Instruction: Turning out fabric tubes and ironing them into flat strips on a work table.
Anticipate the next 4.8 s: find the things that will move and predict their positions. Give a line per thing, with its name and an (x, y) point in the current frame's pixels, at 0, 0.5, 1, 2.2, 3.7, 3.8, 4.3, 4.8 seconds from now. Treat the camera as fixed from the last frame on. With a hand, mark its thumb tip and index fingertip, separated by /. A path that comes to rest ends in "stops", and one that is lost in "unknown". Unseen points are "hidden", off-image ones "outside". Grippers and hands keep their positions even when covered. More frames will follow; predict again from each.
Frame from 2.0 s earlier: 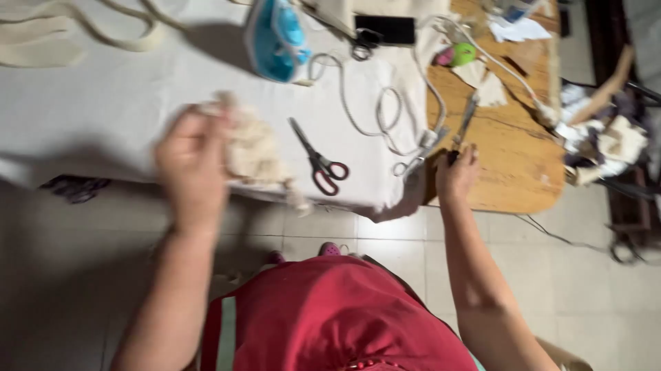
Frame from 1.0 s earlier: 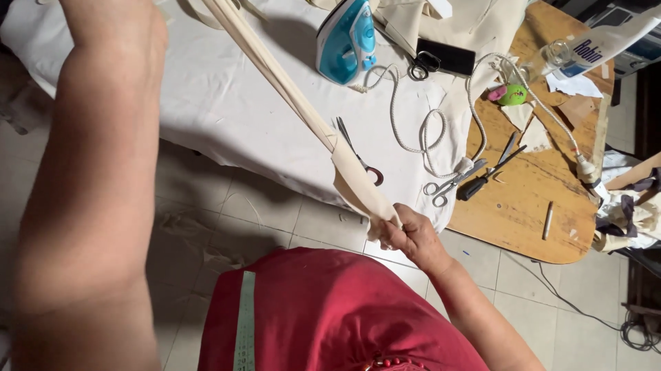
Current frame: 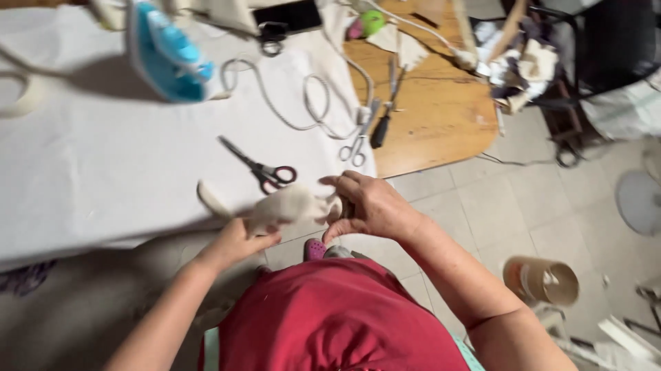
cream fabric tube: (287, 208) (306, 208) (294, 194) (240, 176) (90, 165) (65, 167) (18, 164) (19, 161)
left hand: (278, 239)/(274, 231) (268, 228)/(260, 233) (216, 224)/(208, 234) (223, 214)/(195, 137) outside outside outside outside
right hand: (324, 243)/(322, 184) (374, 174)/(384, 189) (405, 147)/(413, 159) (302, 181)/(305, 173) (168, 201)/(185, 186) (165, 199)/(188, 188) (138, 206)/(121, 199) (102, 197)/(116, 168)

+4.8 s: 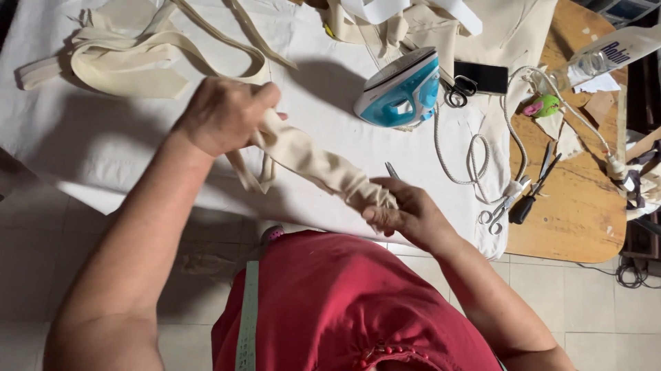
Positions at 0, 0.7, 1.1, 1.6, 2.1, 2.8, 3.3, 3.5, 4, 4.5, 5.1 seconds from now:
cream fabric tube: (305, 160) (346, 189) (346, 171) (358, 181) (368, 198) (353, 172) (350, 188) (348, 165) (268, 154) stops
left hand: (279, 112)/(268, 108) (344, 172)/(358, 165) (332, 164)/(346, 150) (342, 170)/(354, 166) (356, 200)/(363, 199) (341, 160)/(347, 160) (296, 221)/(287, 208) (254, 175)/(259, 168) (93, 42)/(78, 50) (205, 110)/(164, 67) (247, 144)/(242, 131)
right hand: (362, 216)/(364, 188) (415, 188)/(422, 182) (387, 201)/(390, 197) (388, 191)/(386, 187) (384, 192)/(384, 186) (420, 169)/(445, 122) (435, 188)/(437, 162) (481, 170)/(472, 184) (433, 229)/(432, 232) (447, 213)/(446, 208) (324, 174)/(324, 161)

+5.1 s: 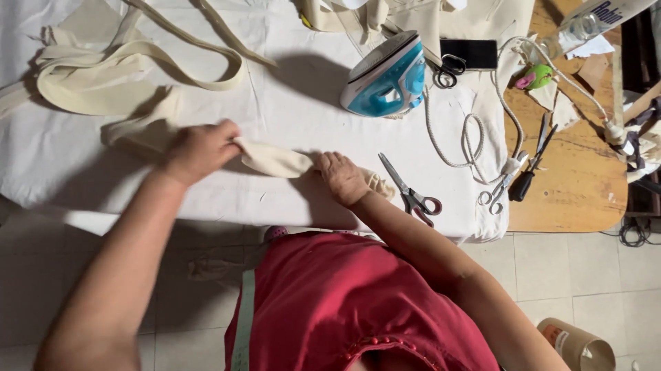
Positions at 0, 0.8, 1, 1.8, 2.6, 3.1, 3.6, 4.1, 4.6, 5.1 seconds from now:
cream fabric tube: (263, 157) (307, 161) (281, 157) (289, 123) (320, 211) (73, 186) (346, 120) (259, 132) (252, 134) (281, 158)
scissors with red and black handles: (406, 192) (406, 192) (413, 179) (465, 188) stops
left hand: (239, 149)/(233, 136) (293, 180)/(309, 139) (338, 169)/(337, 167) (261, 116)/(260, 126) (337, 265)/(326, 242) (84, 150)/(77, 154) (305, 114)/(316, 110) (110, 99)/(142, 80) (322, 187)/(336, 167) (347, 173)/(347, 163)
right hand: (321, 170)/(320, 157) (405, 191)/(411, 181) (402, 191)/(435, 165) (403, 190)/(400, 174) (304, 199)/(307, 144) (397, 191)/(392, 188) (319, 189)/(316, 155) (420, 203)/(419, 202) (404, 190)/(415, 164) (434, 169)/(434, 159)

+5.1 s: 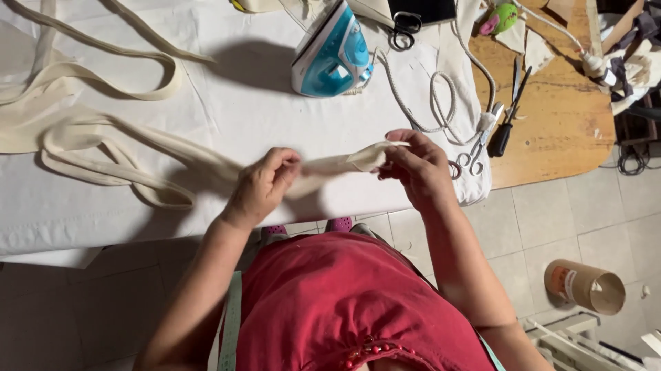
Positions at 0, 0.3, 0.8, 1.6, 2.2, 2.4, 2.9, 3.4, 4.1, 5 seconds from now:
cream fabric tube: (222, 167) (213, 173) (223, 196) (210, 204) (202, 203) (201, 202) (198, 199) (199, 194) (197, 189) (192, 188)
left hand: (299, 169)/(298, 157) (328, 194)/(324, 177) (321, 186)/(323, 208) (332, 184)/(334, 175) (329, 178)/(327, 168) (328, 179)/(329, 177) (325, 179)/(325, 172) (322, 175)/(323, 172) (315, 163)/(316, 160) (302, 144)/(301, 139)
right hand: (388, 148)/(389, 136) (404, 148)/(399, 136) (363, 169)/(357, 150) (342, 178)/(351, 160) (340, 182)/(350, 170) (337, 186)/(349, 175) (339, 179)/(351, 169) (329, 171)/(343, 163) (329, 160)/(337, 154) (336, 142)/(341, 139)

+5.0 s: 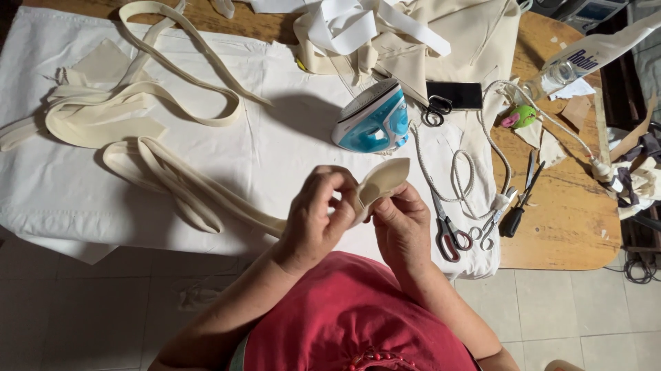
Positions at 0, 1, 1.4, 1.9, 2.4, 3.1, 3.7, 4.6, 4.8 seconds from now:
left hand: (351, 195)/(352, 190) (370, 221)/(357, 217) (361, 221)/(352, 215) (364, 222)/(367, 219) (362, 218)/(362, 219) (334, 201)/(341, 201) (347, 211)/(360, 210) (351, 185)/(356, 194) (350, 184)/(353, 196)
right hand: (377, 197)/(380, 196) (390, 199)/(394, 185) (367, 221)/(378, 205) (369, 222)/(381, 209) (360, 224)/(374, 211) (375, 206)/(380, 198) (373, 202)/(382, 204) (378, 196)/(375, 201) (380, 196)/(383, 194)

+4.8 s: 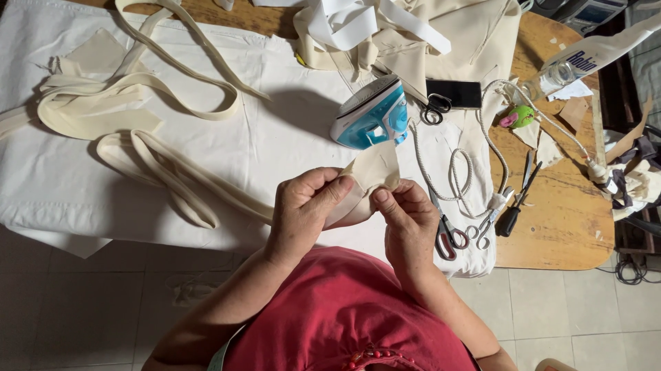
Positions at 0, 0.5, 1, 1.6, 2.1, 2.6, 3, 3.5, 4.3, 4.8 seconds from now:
cream fabric tube: (243, 200) (250, 202) (348, 221) (351, 200) (386, 198) (437, 198) (471, 226) (459, 225) (463, 225) (472, 217)
left hand: (350, 174)/(352, 187) (362, 181)/(366, 187) (338, 233)/(330, 237) (294, 212)/(286, 220) (341, 215)/(319, 217) (313, 203)/(308, 212) (340, 207)/(339, 214) (330, 202)/(329, 201) (351, 194)/(360, 190) (367, 197)/(362, 193)
right hand: (379, 189)/(382, 187) (359, 206)/(377, 197) (494, 169)/(495, 182) (621, 204)/(619, 203) (470, 189)/(476, 168) (568, 193)/(604, 202) (403, 188)/(400, 174) (391, 220)/(398, 182) (362, 206)/(371, 197) (369, 200)/(374, 195)

